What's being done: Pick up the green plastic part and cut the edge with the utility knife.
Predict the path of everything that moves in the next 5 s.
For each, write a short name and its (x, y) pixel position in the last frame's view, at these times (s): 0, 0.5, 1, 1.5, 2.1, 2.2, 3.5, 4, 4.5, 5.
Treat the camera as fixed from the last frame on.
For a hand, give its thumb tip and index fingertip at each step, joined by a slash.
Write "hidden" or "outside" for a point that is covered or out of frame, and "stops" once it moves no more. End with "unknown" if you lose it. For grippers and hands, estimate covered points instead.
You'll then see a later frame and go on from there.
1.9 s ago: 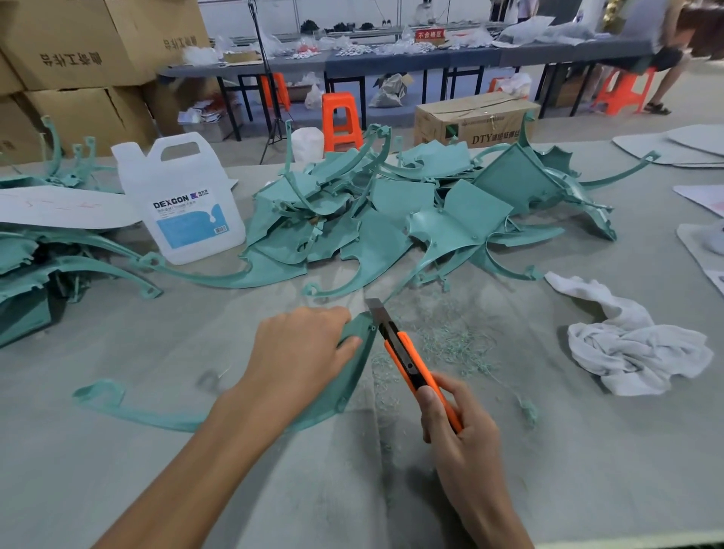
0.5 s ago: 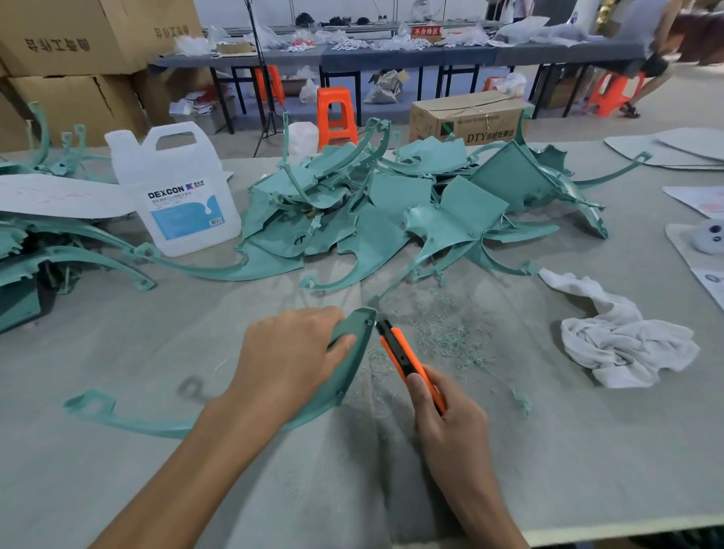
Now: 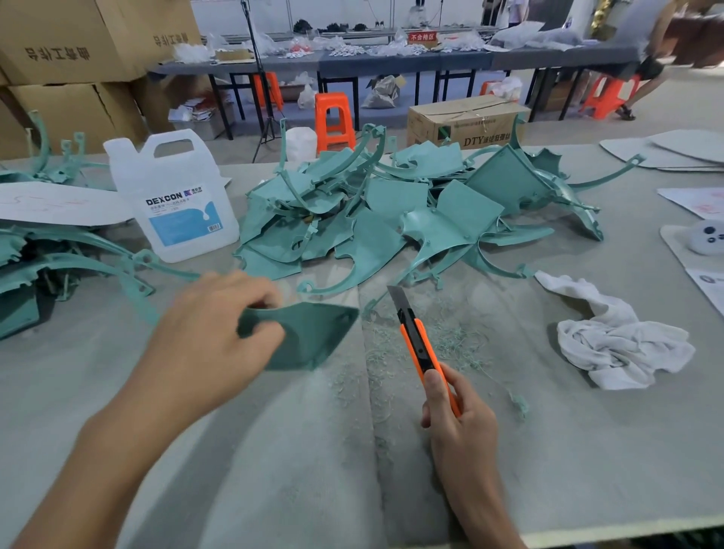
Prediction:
green plastic part with curved arm: (301, 333) (272, 374) (297, 365) (309, 356) (315, 355) (315, 353) (308, 348) (308, 350) (293, 362) (334, 390)
orange utility knife: (423, 351) (438, 345) (427, 344) (365, 370) (365, 351) (399, 330) (369, 344) (377, 343) (394, 349) (435, 377)
left hand: (270, 325)/(278, 324) (267, 348)/(277, 301) (301, 391)/(291, 333) (318, 369)/(313, 395) (316, 368)/(313, 397) (314, 371)/(308, 399) (312, 365)/(311, 391) (311, 367)/(312, 394) (278, 358)/(275, 350) (346, 411)/(310, 358)
right hand: (433, 374)/(424, 366) (446, 373)/(435, 364) (438, 377)/(428, 363) (382, 399)/(378, 371) (386, 369)/(379, 350) (405, 346)/(399, 332) (377, 360)/(372, 373) (387, 363)/(379, 366) (402, 372)/(393, 370) (439, 410)/(439, 391)

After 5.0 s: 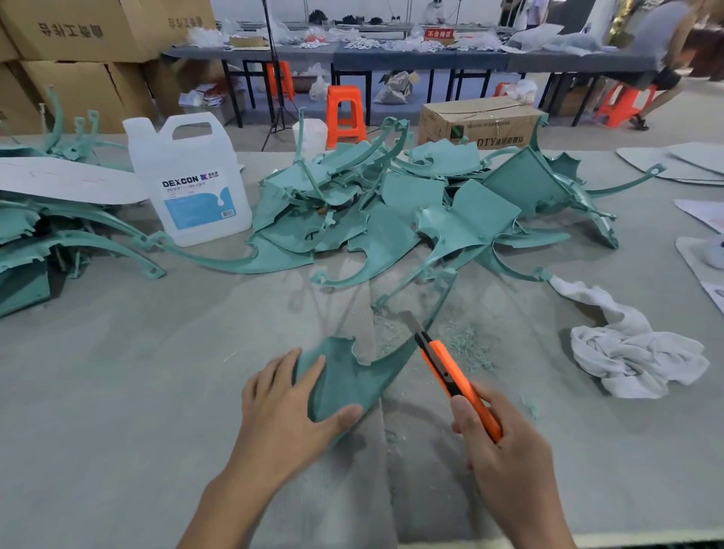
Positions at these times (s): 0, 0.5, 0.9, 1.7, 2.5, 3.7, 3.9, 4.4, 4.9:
green plastic part with curved arm: (345, 383) (342, 385) (343, 385) (387, 392) (396, 411) (407, 408) (400, 410) (339, 415) (324, 417)
orange utility knife: (450, 376) (413, 375) (414, 370) (431, 367) (410, 391) (470, 360) (449, 363) (392, 389) (421, 402)
left hand: (358, 405)/(321, 350) (358, 423)/(323, 352) (360, 425)/(324, 351) (400, 446)/(363, 374) (420, 465)/(383, 385) (415, 487)/(389, 398) (413, 484)/(386, 398) (367, 423)/(322, 371) (314, 440)/(294, 396)
right hand: (453, 409)/(454, 390) (424, 396)/(418, 382) (428, 388)/(421, 383) (439, 392)/(432, 374) (419, 415)/(415, 382) (480, 384)/(473, 363) (462, 385)/(455, 364) (406, 424)/(393, 410) (428, 423)/(424, 410)

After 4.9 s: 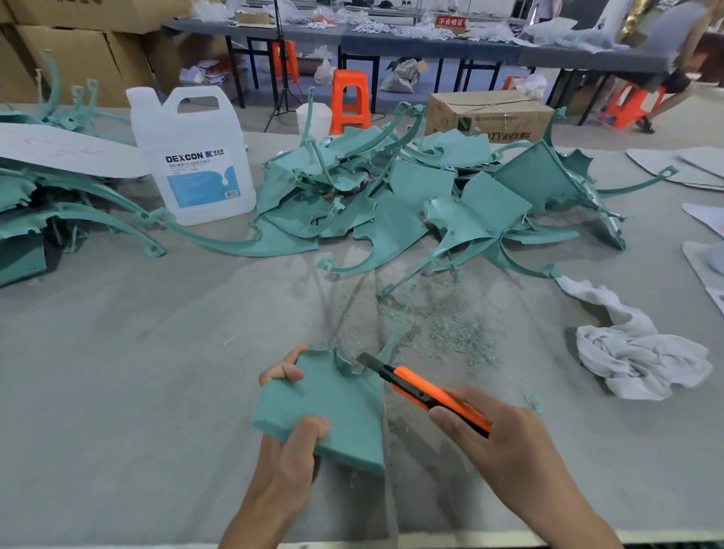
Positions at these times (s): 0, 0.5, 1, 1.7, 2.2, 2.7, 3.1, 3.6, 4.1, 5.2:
green plastic part with curved arm: (328, 405) (329, 407) (330, 410) (265, 407) (216, 329) (184, 314) (180, 324) (185, 334) (180, 339) (175, 341)
orange utility knife: (428, 394) (443, 346) (426, 364) (424, 318) (402, 319) (407, 337) (385, 367) (399, 359) (390, 362) (391, 352)
left hand: (318, 428)/(299, 382) (313, 425)/(295, 383) (318, 426)/(297, 383) (228, 363)/(272, 328) (324, 387)/(316, 348) (297, 349)/(306, 348) (292, 353)/(302, 354) (291, 354)/(303, 354) (294, 355)/(304, 353) (294, 364)/(307, 359)
right hand: (434, 416)/(430, 403) (452, 366)/(454, 353) (440, 382)/(443, 371) (430, 344)/(431, 332) (400, 360)/(406, 337) (408, 359)/(415, 347) (392, 383)/(393, 371) (401, 371)/(402, 371) (398, 370)/(403, 381) (404, 358)/(404, 370)

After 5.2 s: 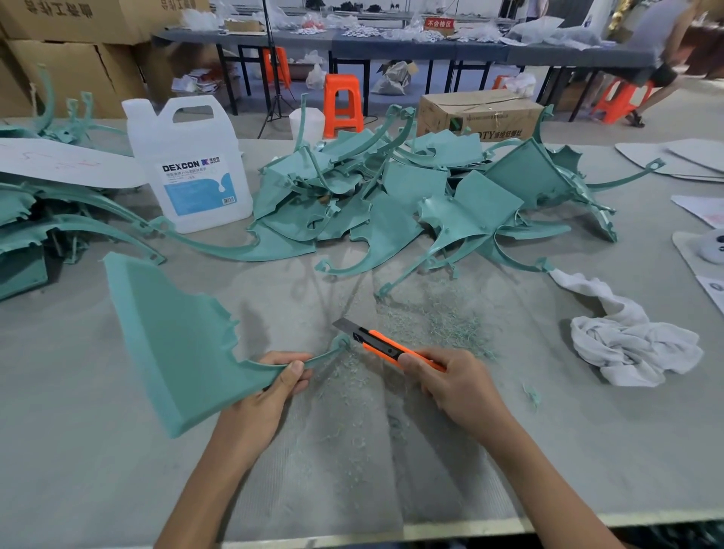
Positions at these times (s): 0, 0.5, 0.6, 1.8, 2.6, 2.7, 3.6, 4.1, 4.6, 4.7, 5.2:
green plastic part with curved arm: (179, 345) (159, 349) (196, 344) (317, 318) (343, 342) (331, 345) (310, 351) (305, 353) (299, 356) stops
orange utility knife: (390, 349) (414, 321) (416, 316) (510, 325) (421, 354) (424, 348) (416, 286) (385, 325) (416, 280) stops
left hand: (296, 364)/(308, 359) (315, 358)/(325, 353) (347, 362)/(352, 358) (306, 344)/(318, 322) (337, 352)/(335, 366) (327, 353)/(336, 362) (301, 356)/(314, 345) (299, 359)/(312, 347) (290, 367)/(302, 352) stops
right hand: (404, 354)/(403, 366) (427, 337)/(420, 351) (420, 342)/(414, 347) (504, 333)/(497, 340) (443, 380)/(422, 353) (439, 368)/(422, 349) (423, 291)/(426, 306) (403, 344)/(387, 325) (424, 285)/(430, 300) (422, 284)/(430, 303) (420, 285)/(422, 289)

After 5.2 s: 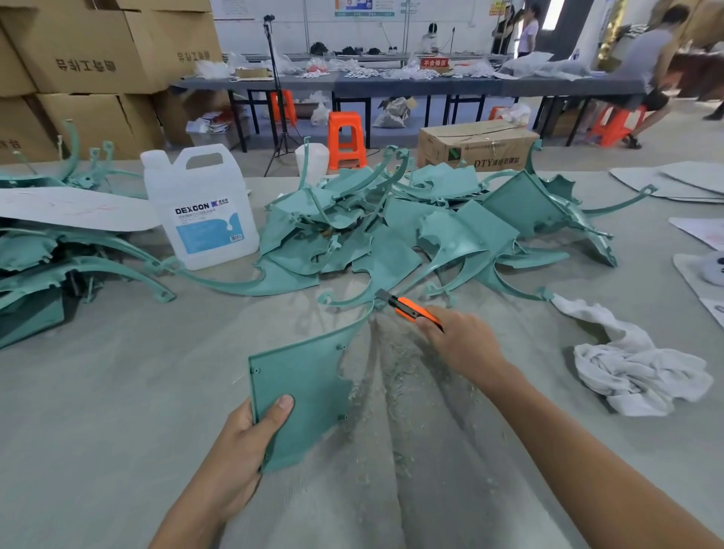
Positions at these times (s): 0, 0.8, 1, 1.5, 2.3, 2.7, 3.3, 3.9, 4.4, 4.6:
green plastic part with curved arm: (301, 391) (290, 389) (293, 387) (250, 323) (351, 346) (346, 349) (345, 353) (343, 353) (351, 345) (345, 369)
orange utility knife: (412, 310) (403, 310) (412, 314) (465, 316) (408, 419) (372, 430) (358, 431) (356, 431) (441, 391) (491, 366)
left hand: (290, 404)/(303, 388) (272, 396)/(289, 385) (276, 396)/(292, 387) (234, 402)/(216, 325) (343, 324)/(332, 328) (322, 376)/(326, 345) (323, 372)/(319, 373) (321, 373)/(317, 375) (332, 355)/(336, 324) (319, 367)/(336, 357)
right hand: (420, 316)/(423, 320) (409, 316)/(412, 330) (418, 318)/(421, 331) (474, 328)/(462, 330) (409, 435)/(399, 409) (366, 449)/(356, 422) (350, 442)/(368, 379) (353, 434)/(361, 373) (458, 404)/(450, 396) (568, 361)/(588, 344)

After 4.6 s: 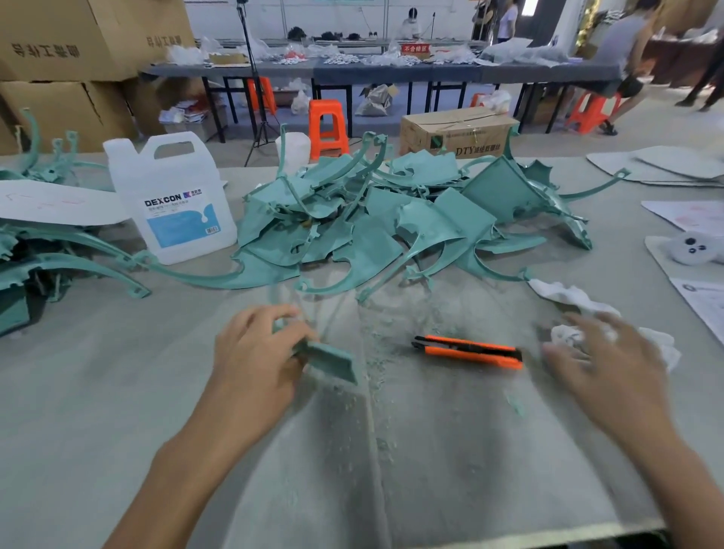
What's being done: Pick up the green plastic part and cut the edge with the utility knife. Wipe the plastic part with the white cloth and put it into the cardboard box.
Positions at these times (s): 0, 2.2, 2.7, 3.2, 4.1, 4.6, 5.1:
green plastic part with curved arm: (326, 359) (270, 443) hidden hidden outside hidden hidden
white cloth: (611, 337) (357, 360) hidden hidden hidden (588, 342) (588, 342)
green plastic part with curved arm: (370, 247) (370, 247) (370, 247) (370, 247) (370, 247) (370, 247) (358, 281)
left hand: (299, 358)/(316, 347) (232, 415)/(231, 392) unknown
right hand: (545, 342)/(565, 325) (371, 333)/(372, 317) unknown

